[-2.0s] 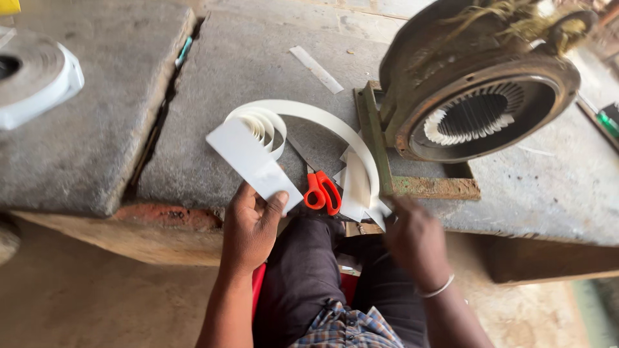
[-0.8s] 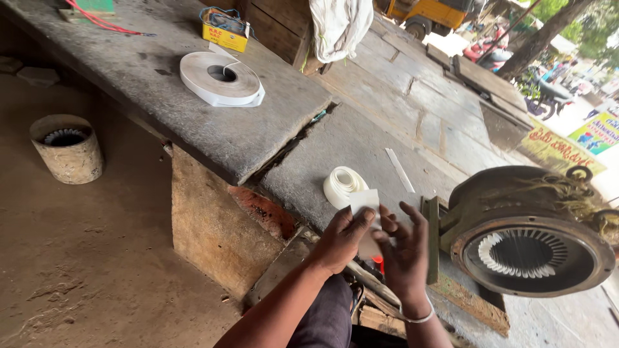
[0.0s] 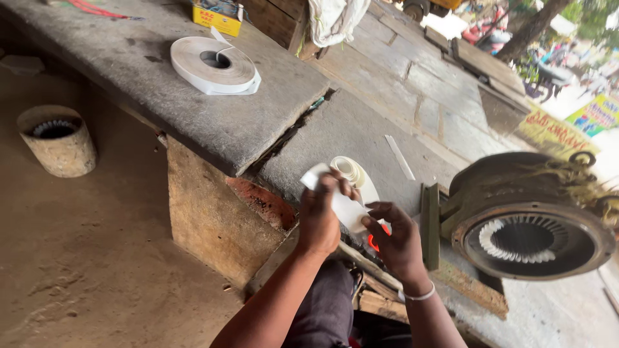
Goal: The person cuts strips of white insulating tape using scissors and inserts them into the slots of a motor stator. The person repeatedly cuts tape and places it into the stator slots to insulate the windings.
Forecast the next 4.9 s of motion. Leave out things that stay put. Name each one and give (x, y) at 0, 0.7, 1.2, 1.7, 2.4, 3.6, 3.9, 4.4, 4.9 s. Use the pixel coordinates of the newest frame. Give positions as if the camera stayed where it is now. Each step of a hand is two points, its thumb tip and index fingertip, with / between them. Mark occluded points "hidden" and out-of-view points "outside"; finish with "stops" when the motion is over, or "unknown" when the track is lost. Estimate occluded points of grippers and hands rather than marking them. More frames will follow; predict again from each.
orange-handled scissors: (377, 237) (377, 237) (377, 237) (406, 235) (338, 248) (345, 245) (375, 289) (400, 234) (420, 239)
loose coil of white insulating tape: (346, 175) (361, 177) (362, 177) (366, 174) (352, 174) (357, 180) stops
white insulating tape strip: (336, 197) (340, 196) (335, 193) (307, 181) (301, 185) (308, 185) (313, 177) (372, 194) outside
white insulating tape strip: hidden hidden hidden hidden hidden (308, 185) (312, 177) (354, 175) outside
left hand: (331, 179)/(342, 182) (316, 178)/(326, 170) (373, 202)/(373, 188) (343, 181)/(335, 166) (338, 186)/(331, 171) (343, 185)/(335, 172) (346, 185)/(337, 178) (368, 209)/(366, 193) outside
right hand: (364, 218)/(368, 206) (379, 209)/(378, 203) (410, 205)/(412, 197) (401, 244)/(406, 236) (341, 265)/(328, 263) (343, 264)/(335, 257) (377, 306)/(379, 297) (396, 250)/(396, 245) outside

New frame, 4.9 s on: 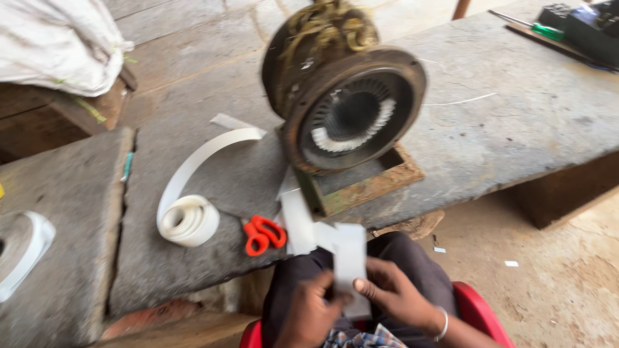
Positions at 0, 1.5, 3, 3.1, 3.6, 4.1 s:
white insulating tape strip: (350, 266) (355, 266) hidden hidden (414, 107) (418, 100)
white insulating tape strip: (350, 276) (325, 269) (318, 282) stops
left hand: (350, 295)/(343, 281) (343, 272)/(338, 252) (329, 278)/(336, 257) stops
right hand: (357, 279)/(344, 270) (349, 283)/(349, 251) (399, 106)/(398, 99) (404, 112)/(395, 99) (419, 122)/(419, 113) (429, 113)/(434, 114)

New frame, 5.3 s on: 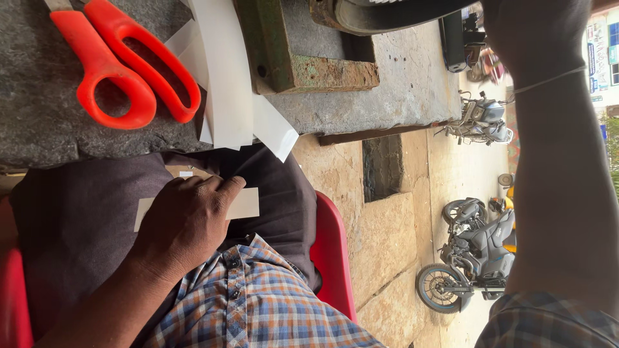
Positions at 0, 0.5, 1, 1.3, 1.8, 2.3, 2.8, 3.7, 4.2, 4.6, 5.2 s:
white insulating tape strip: (198, 208) (196, 208) (198, 210) (249, 196) (255, 197) (255, 194) (268, 214) (278, 204) outside outside outside
left hand: (224, 198)/(234, 178) (222, 199)/(231, 177) (233, 203)/(235, 173) (259, 203)/(259, 177) (262, 209)/(265, 168) (270, 201)/(279, 170) (258, 211)/(267, 184) (264, 212)/(261, 179) (271, 210)/(270, 170) (257, 205)/(282, 175) (250, 204)/(280, 173)

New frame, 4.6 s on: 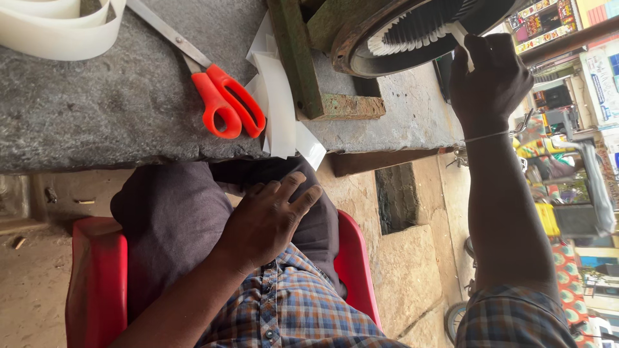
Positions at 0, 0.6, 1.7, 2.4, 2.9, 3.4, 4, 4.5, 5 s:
white insulating tape strip: hidden hidden hidden hidden hidden hidden (302, 144) (315, 154) (335, 241)
left hand: (295, 210)/(315, 186) (289, 210)/(313, 184) (279, 213)/(298, 190) (268, 213)/(288, 194) (265, 211)/(285, 192) (263, 215)/(282, 197) (266, 215)/(282, 201) (282, 209)/(288, 198) (311, 225)/(319, 196)
right hand: (466, 59)/(467, 51) (457, 58)/(464, 46) (465, 70)/(469, 78) (466, 53)/(464, 58) (475, 57)/(472, 50) (473, 62)/(472, 46) (317, 158)/(317, 146) (346, 172)/(351, 168) (327, 222)/(341, 197)

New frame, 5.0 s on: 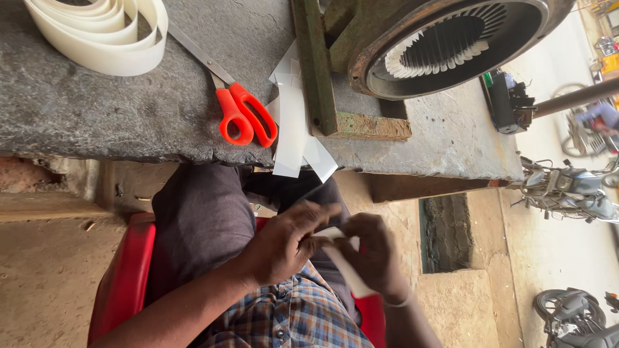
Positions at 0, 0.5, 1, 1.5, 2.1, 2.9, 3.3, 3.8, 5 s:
white insulating tape strip: (346, 259) (336, 243) (335, 222) (434, 131) (486, 61) (485, 60) (488, 64) (478, 68) hidden
left hand: (321, 239)/(332, 211) (326, 243)/(330, 231) (324, 229)/(322, 223) (319, 212)/(311, 211) (299, 179)/(304, 183) (300, 180)/(307, 194) (305, 186)/(310, 200) (307, 190)/(309, 205) (306, 199)/(304, 209)
right hand: (344, 241)/(359, 218) (338, 248)/(334, 239) (337, 254)/(331, 234) (429, 157)/(425, 151) (512, 95)/(493, 78) (483, 93)/(483, 66) (486, 85)/(491, 72) (478, 94)/(484, 87) (509, 89)/(513, 81)

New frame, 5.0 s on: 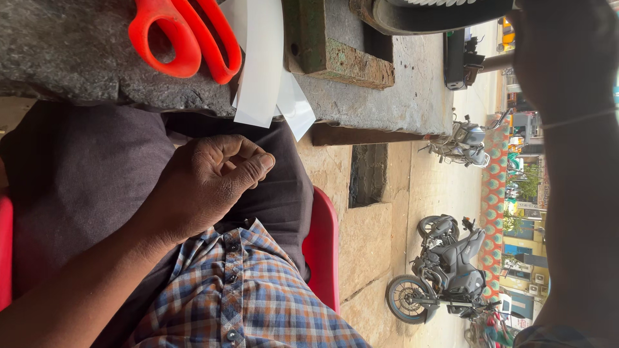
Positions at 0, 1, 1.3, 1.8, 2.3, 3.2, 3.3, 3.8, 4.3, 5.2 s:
white insulating tape strip: hidden hidden hidden hidden (252, 103) (376, 245) (367, 230) (403, 45) (387, 19) outside
left hand: (271, 162)/(265, 173) (273, 168)/(263, 176) (272, 169)/(262, 176) (272, 180)/(267, 171) (225, 172)/(246, 145) (345, 249)/(337, 226) (334, 231)/(322, 205) (316, 152)/(275, 86) (217, 131)/(172, 93) (260, 119)/(227, 72)
right hand: (527, 27)/(536, 17) (552, 52)/(559, 31) (553, 48)/(557, 27) (540, 27)/(556, 10) (330, 191)/(350, 184) (391, 303)/(404, 265) (383, 296)/(401, 267) (409, 68)/(406, 15) (415, 16)/outside outside

